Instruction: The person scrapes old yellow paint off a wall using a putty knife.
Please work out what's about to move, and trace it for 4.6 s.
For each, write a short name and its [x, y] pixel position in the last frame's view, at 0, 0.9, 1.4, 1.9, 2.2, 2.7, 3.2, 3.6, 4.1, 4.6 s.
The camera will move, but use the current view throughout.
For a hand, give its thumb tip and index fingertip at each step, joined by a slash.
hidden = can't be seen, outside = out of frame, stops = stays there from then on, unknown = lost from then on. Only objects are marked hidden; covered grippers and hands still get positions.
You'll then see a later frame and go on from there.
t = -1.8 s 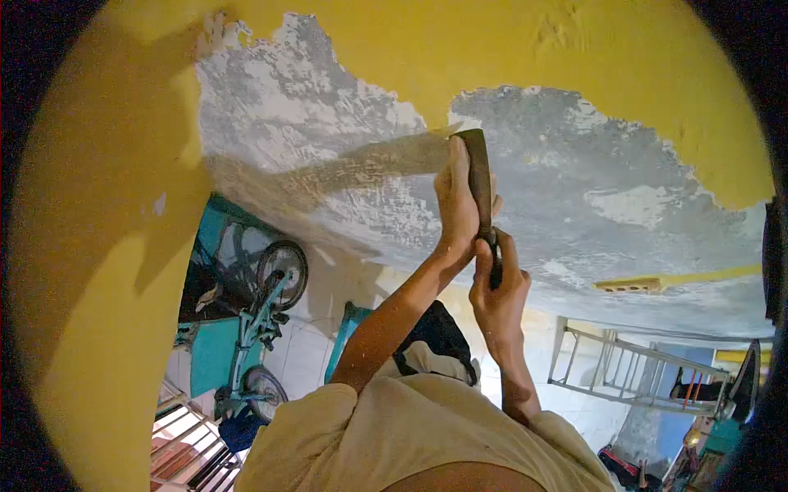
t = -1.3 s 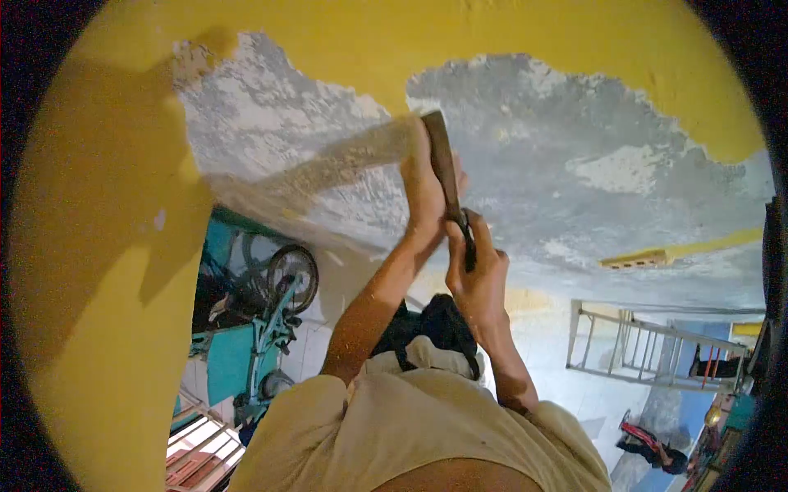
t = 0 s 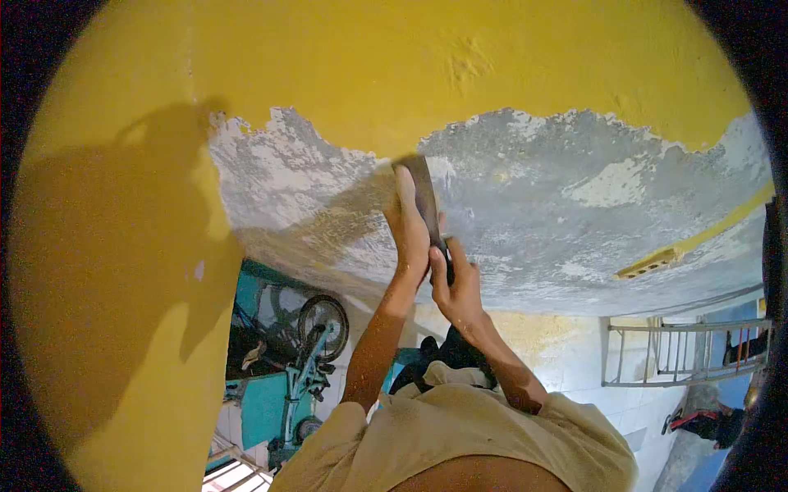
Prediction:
metal putty knife with black handle: [431, 221] [441, 231] [450, 226] [451, 236] [441, 215] [451, 233] [455, 231] [456, 222] [450, 214] [449, 216]
left hand: [394, 173]/[423, 195] [411, 183]/[429, 209] [415, 175]/[437, 201] [424, 189]/[438, 224] [405, 167]/[431, 192] [420, 181]/[443, 205] [418, 177]/[443, 207] [420, 175]/[446, 202] [403, 167]/[440, 194] [412, 162]/[442, 199]
right hand: [433, 254]/[436, 249] [437, 259]/[440, 252] [445, 256]/[449, 254] [447, 269]/[452, 266] [441, 253]/[445, 248] [449, 266]/[452, 260] [454, 260]/[457, 263] [459, 258]/[462, 259] [454, 255]/[457, 252] [452, 255]/[456, 254]

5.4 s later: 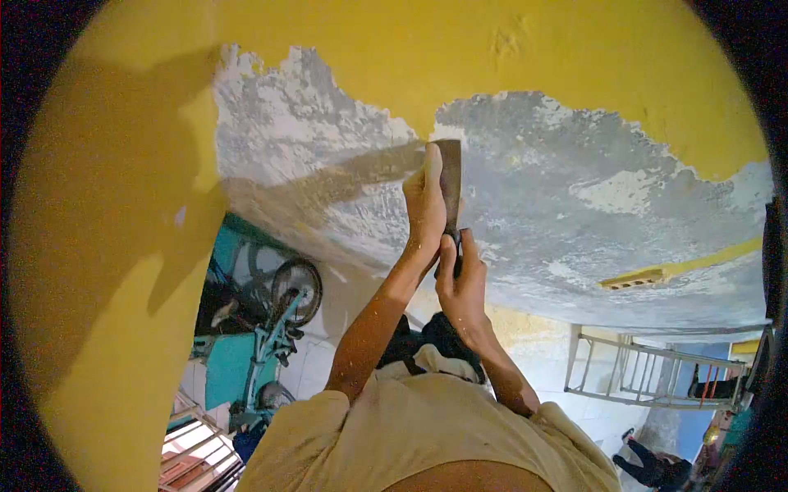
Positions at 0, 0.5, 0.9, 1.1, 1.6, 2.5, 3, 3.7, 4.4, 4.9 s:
metal putty knife with black handle: [452, 212] [446, 216] [438, 192] [442, 206] [433, 176] [451, 209] [449, 210] [455, 209] [466, 305] [493, 285]
left hand: [432, 148]/[447, 182] [441, 167]/[453, 186] [428, 140]/[442, 160] [431, 148]/[442, 164] [419, 116]/[436, 139] [441, 159]/[457, 186] [433, 155]/[449, 185] [438, 153]/[455, 178] [324, 277]/[317, 267] [473, 170]/[447, 135]
right hand: [445, 242]/[446, 243] [437, 242]/[433, 241] [429, 225]/[427, 223] [429, 232]/[430, 227] [421, 217]/[422, 203] [442, 240]/[439, 245] [440, 242]/[439, 239] [448, 242]/[451, 240] [481, 320]/[487, 322] [504, 304]/[511, 307]

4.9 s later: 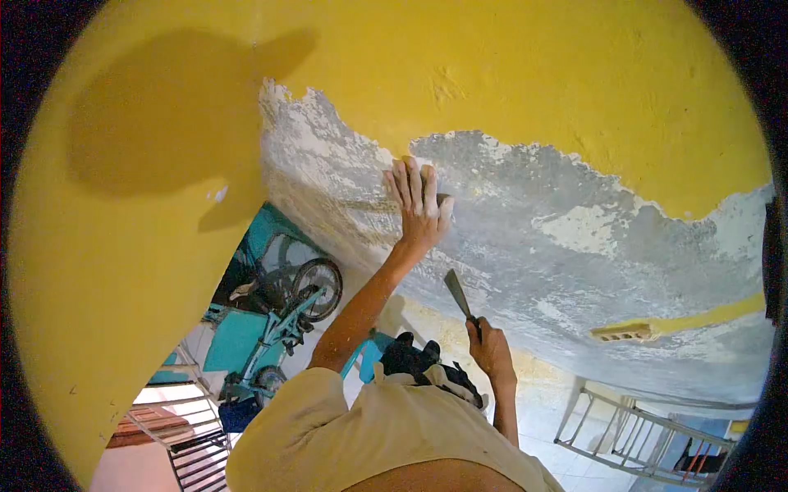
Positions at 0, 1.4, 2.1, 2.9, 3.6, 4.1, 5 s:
metal putty knife with black handle: [464, 305] [417, 228] [420, 227] [398, 193] [417, 222] [422, 215] [425, 213]
left hand: [452, 197]/[430, 165] [417, 183]/[427, 211] [416, 181]/[424, 211] [384, 149]/[404, 180] [414, 177]/[425, 208] [413, 166]/[431, 195] [414, 162]/[434, 195]
right hand: [471, 325]/[478, 330] [407, 247]/[408, 250] [408, 251]/[414, 252] [397, 231]/[402, 235] [404, 249]/[411, 250] [415, 243]/[421, 250] [417, 243]/[420, 253]

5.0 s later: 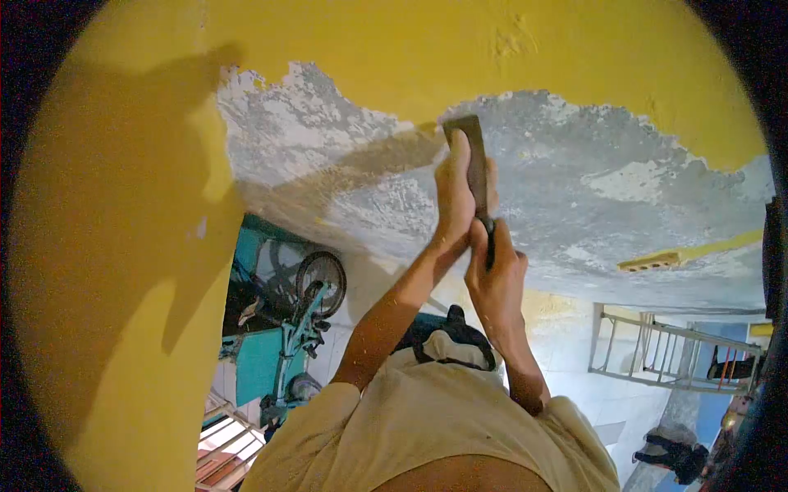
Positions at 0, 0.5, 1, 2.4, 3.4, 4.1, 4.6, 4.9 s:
metal putty knife with black handle: [480, 192] [464, 185] [463, 197] hidden [502, 300] [460, 205] stops
left hand: [455, 133]/[483, 168] [437, 131]/[467, 163] [438, 143]/[462, 175] [471, 175]/[445, 144] [406, 301]/[402, 291] [458, 156]/[471, 182] [454, 150]/[467, 182] [451, 157]/[466, 191]
right hand: [478, 229]/[482, 239] [460, 223]/[466, 226] [456, 235]/[464, 227] [505, 321]/[502, 327] [504, 302]/[501, 313] [447, 236]/[455, 220] stops

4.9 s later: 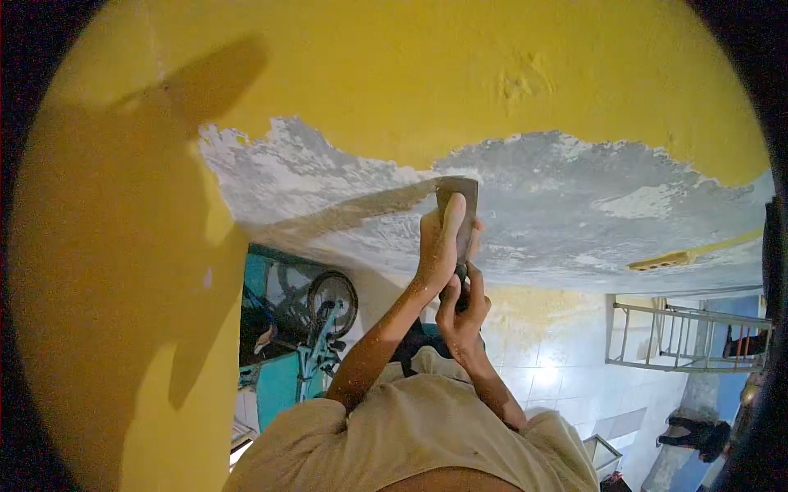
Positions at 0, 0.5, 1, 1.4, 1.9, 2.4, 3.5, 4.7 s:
metal putty knife with black handle: [464, 244] [461, 238] [441, 221] [456, 238] [450, 238] [473, 290] [458, 261] [419, 237]
left hand: [455, 197]/[473, 228] [447, 185]/[466, 216] [423, 173]/[445, 202] [435, 179]/[458, 210] [433, 183]/[455, 212] [424, 260]/[434, 271] [386, 223]/[422, 220] [401, 175]/[421, 194]
right hand: [455, 276]/[462, 260] [454, 269]/[460, 252] [438, 259]/[447, 235] [446, 264]/[452, 247] [444, 271]/[450, 254] [488, 309]/[494, 303] [468, 303]/[472, 290] [410, 264]/[416, 258]

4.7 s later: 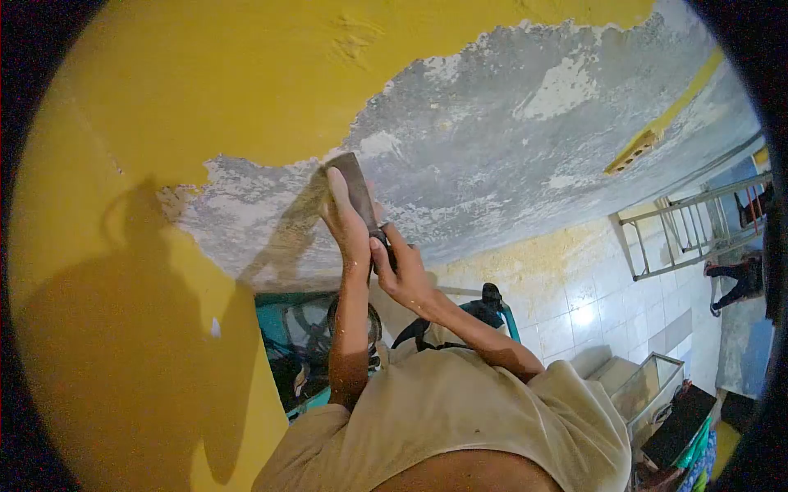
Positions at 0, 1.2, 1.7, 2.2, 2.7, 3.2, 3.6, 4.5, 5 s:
metal putty knife with black handle: [367, 214] [370, 207] [403, 192] [364, 224] [513, 283] [548, 271] [495, 266] [502, 251] [420, 197]
left hand: [326, 167]/[354, 177] [327, 156]/[359, 166] [347, 149]/[378, 161] [303, 208]/[300, 197] [458, 140]/[444, 119] [506, 232]/[501, 240] [482, 239]/[492, 244] [497, 219]/[501, 229] [393, 159]/[406, 181]
right hand: [370, 241]/[375, 235] [372, 235]/[371, 228] [407, 219]/[409, 216] [399, 240]/[405, 232] [519, 288]/[520, 290] [553, 286]/[546, 284] [508, 283]/[499, 282] [501, 286]/[499, 282] [427, 234]/[424, 230]

